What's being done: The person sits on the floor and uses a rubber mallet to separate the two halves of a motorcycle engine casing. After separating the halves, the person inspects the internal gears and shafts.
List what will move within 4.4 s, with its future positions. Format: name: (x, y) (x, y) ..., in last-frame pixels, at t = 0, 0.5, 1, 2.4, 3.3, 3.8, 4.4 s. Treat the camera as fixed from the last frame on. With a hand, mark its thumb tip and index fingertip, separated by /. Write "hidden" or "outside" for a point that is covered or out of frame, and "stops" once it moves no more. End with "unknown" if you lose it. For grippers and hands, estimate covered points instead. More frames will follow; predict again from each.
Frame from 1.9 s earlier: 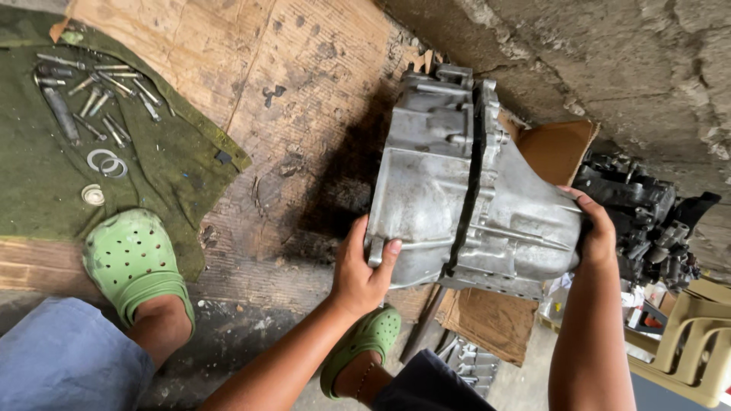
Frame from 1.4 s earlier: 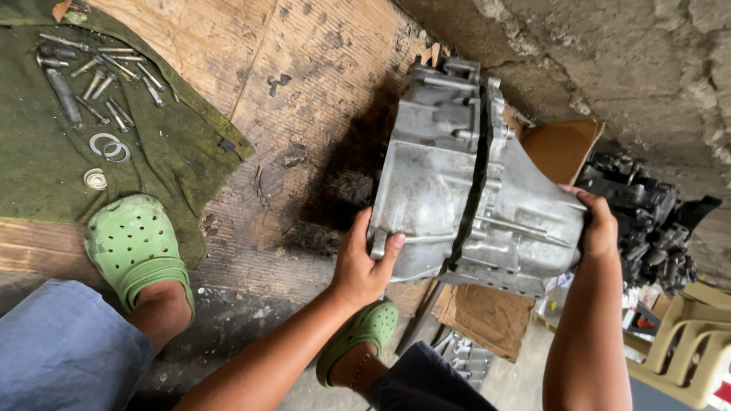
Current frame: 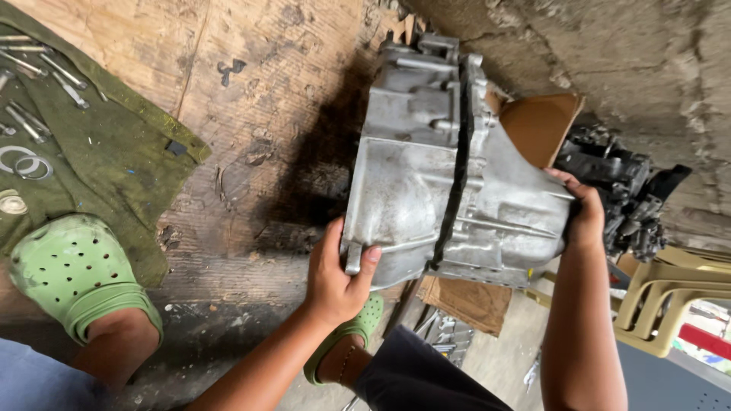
silver metal engine casing: (455, 171) (453, 171) (440, 174) (445, 177) (435, 179) (440, 176) (424, 181)
left hand: (377, 248)/(361, 217) (375, 241)/(358, 215) (350, 233)/(340, 213) (388, 244)/(379, 178) (375, 274)/(380, 203) (383, 265)/(391, 196) (358, 237)/(371, 196)
right hand: (576, 185)/(549, 171) (579, 184)/(552, 168) (570, 177)/(551, 167) (572, 164)/(549, 160) (571, 174)/(551, 168) (571, 170)/(548, 166) (564, 169)/(546, 166)

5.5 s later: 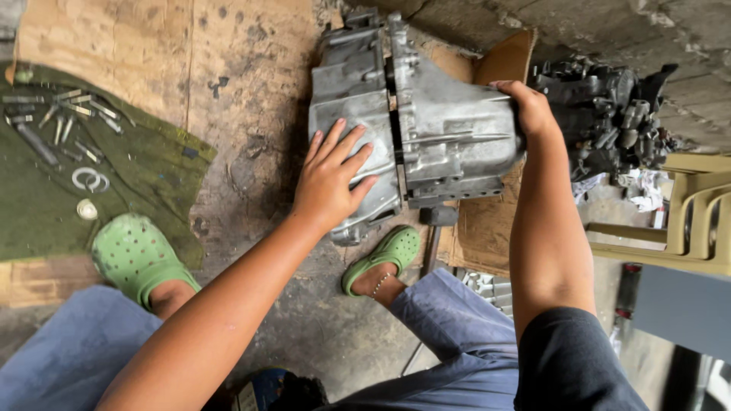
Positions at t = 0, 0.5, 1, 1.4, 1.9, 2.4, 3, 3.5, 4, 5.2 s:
silver metal engine casing: (409, 128) (407, 125) (404, 129) (406, 127) (396, 132) (378, 135) (325, 144) (268, 170) (313, 178) (324, 154)
left hand: (375, 178)/(370, 148) (369, 181)/(367, 152) (363, 182)/(361, 154) (365, 180)/(362, 148) (345, 171)/(307, 126) (274, 157)/(266, 159) (230, 167)/(228, 199) (88, 147)/(98, 149) (258, 148)/(253, 132) (312, 123)/(287, 128)
right hand: (508, 86)/(493, 86) (502, 86)/(493, 84) (502, 89)/(495, 87) (505, 84)/(493, 82) (499, 81)/(492, 80) (496, 72)/(487, 77) (399, 79)/(406, 71) (296, 116)/(317, 107) (293, 92)/(302, 82) (378, 144)/(370, 140)

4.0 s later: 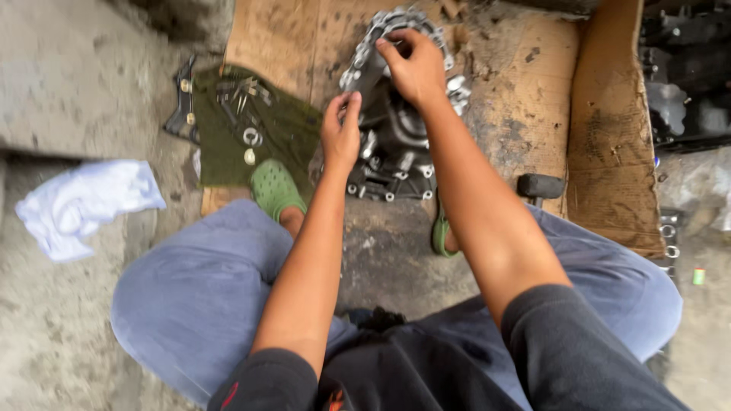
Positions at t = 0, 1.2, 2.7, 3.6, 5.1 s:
silver metal engine casing: (397, 114) (409, 104) (409, 88) (411, 96) (414, 82)
left hand: (357, 86)/(356, 83) (398, 75)/(380, 82) (389, 82)/(372, 88) (393, 75)/(377, 80) (398, 76)/(380, 81)
right hand: (381, 43)/(389, 41) (457, 96)/(450, 94) (454, 105)/(447, 99) (453, 100)/(448, 98) (419, 112)/(462, 85)

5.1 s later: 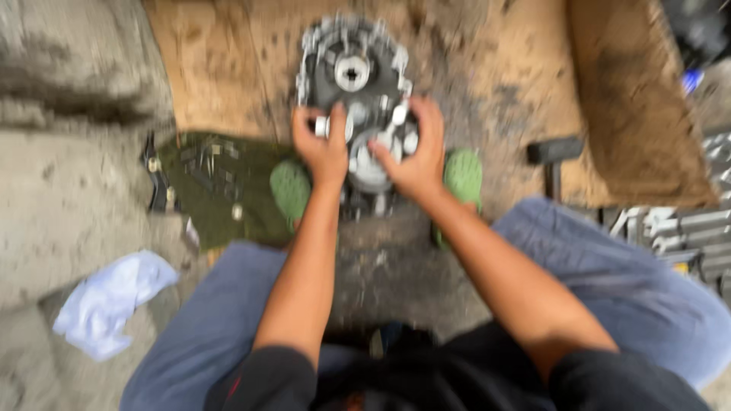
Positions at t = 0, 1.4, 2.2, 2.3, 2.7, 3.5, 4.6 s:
silver metal engine casing: (358, 112) (359, 115) (363, 120) (364, 120) (362, 125) (363, 126) (374, 123)
left hand: (339, 108)/(322, 119) (332, 110)/(317, 121) (335, 115)/(320, 129) (345, 117)/(328, 128) (333, 112)/(318, 124) (335, 115)/(320, 129) (311, 104)/(303, 119)
right hand: (372, 145)/(411, 101) (367, 154)/(399, 110) (371, 154)/(403, 113) (377, 148)/(414, 108) (372, 153)/(403, 109) (370, 158)/(402, 115) (537, 197)/(567, 187)

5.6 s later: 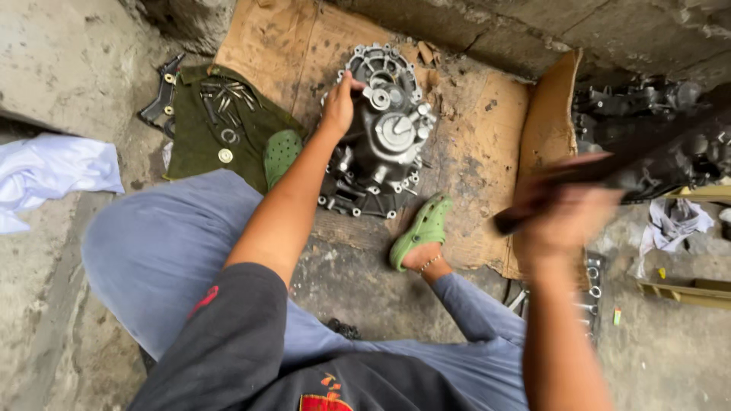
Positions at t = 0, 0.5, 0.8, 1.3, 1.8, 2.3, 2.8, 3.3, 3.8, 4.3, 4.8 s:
silver metal engine casing: (377, 128) (376, 129) (378, 131) (375, 125) (379, 130) (385, 131) (384, 133) (386, 139) (387, 136) (390, 136) (393, 137)
black rubber mallet: (640, 160) (606, 181) (501, 111) (517, 90) (425, 115) (470, 126) (580, 166) (495, 152) (418, 187) (458, 189) (428, 187)
left hand: (349, 54)/(371, 74) (350, 61)/(374, 81) (352, 66)/(377, 81) (339, 55)/(372, 75) (346, 58)/(373, 73) (391, 140)/(362, 76) (378, 150)/(353, 76) (376, 152)/(352, 77) (373, 150)/(351, 77) (373, 151)/(356, 78) (375, 151)/(358, 82)
right hand: (584, 193)/(564, 180) (536, 200)/(517, 192) (488, 201)/(478, 208) (510, 136)/(482, 158) (434, 166)/(421, 188) (482, 177)/(466, 190) (540, 220)/(503, 215) (498, 223)/(471, 227) (439, 232)/(436, 240) (453, 230)/(433, 241) (434, 228)/(416, 243)

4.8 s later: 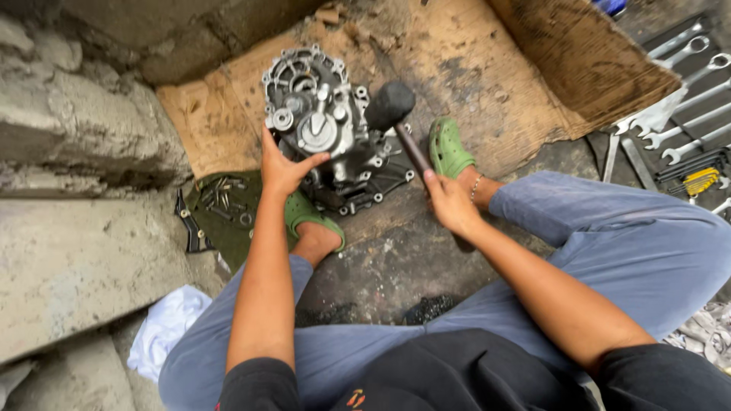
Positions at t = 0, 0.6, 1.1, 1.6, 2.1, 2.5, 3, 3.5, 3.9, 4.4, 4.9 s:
black rubber mallet: (403, 137) (395, 129) (398, 143) (403, 138) (455, 66) (514, 53) (514, 53) (514, 53) (509, 60) (485, 77) (453, 81)
left hand: (325, 155)/(268, 117) (325, 156)/(266, 117) (323, 158)/(266, 118) (321, 157)/(271, 118) (324, 154)/(262, 117) (324, 155)/(260, 119) (324, 154)/(268, 118) (324, 161)/(269, 126) (319, 174)/(259, 135) (318, 165)/(258, 128) (320, 155)/(258, 119)
right hand: (430, 170)/(430, 193) (433, 163)/(438, 170) (429, 180)/(437, 182) (433, 171)/(439, 184) (486, 96)/(514, 97) (438, 95)/(442, 94) (425, 133)/(413, 131) (469, 85)/(476, 76) (519, 93)/(542, 76) (473, 86)/(466, 105) (439, 114)/(432, 127)

